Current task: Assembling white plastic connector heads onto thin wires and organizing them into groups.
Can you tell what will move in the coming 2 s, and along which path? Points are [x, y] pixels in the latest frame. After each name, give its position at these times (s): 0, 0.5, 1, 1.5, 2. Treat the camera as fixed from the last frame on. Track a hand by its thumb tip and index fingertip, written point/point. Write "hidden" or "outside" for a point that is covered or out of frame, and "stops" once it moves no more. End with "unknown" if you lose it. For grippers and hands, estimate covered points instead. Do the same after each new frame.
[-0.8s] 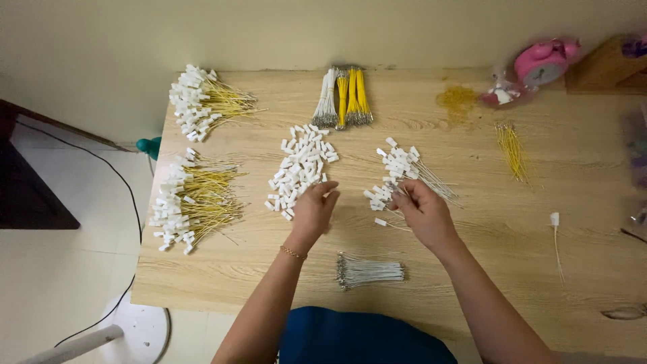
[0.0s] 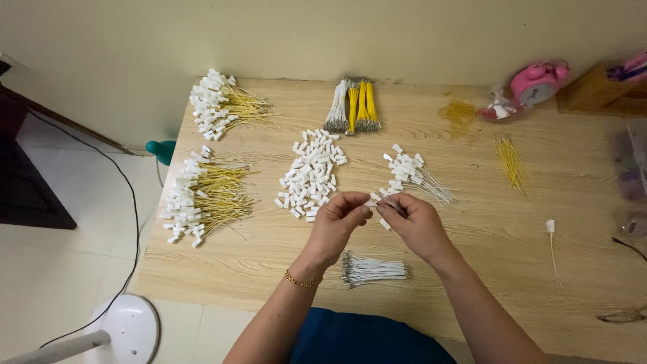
white plastic connector head: [370, 203] [369, 209] [371, 206] [375, 208] [383, 220]
left hand: [369, 210]/[367, 196] [362, 209]/[365, 198] [360, 202]/[364, 198] [372, 205]/[365, 194] [327, 189]/[326, 187]
right hand: [383, 213]/[381, 207] [386, 215]/[386, 208] [384, 215]/[384, 211] [392, 218]/[390, 215] [399, 204]/[395, 207]

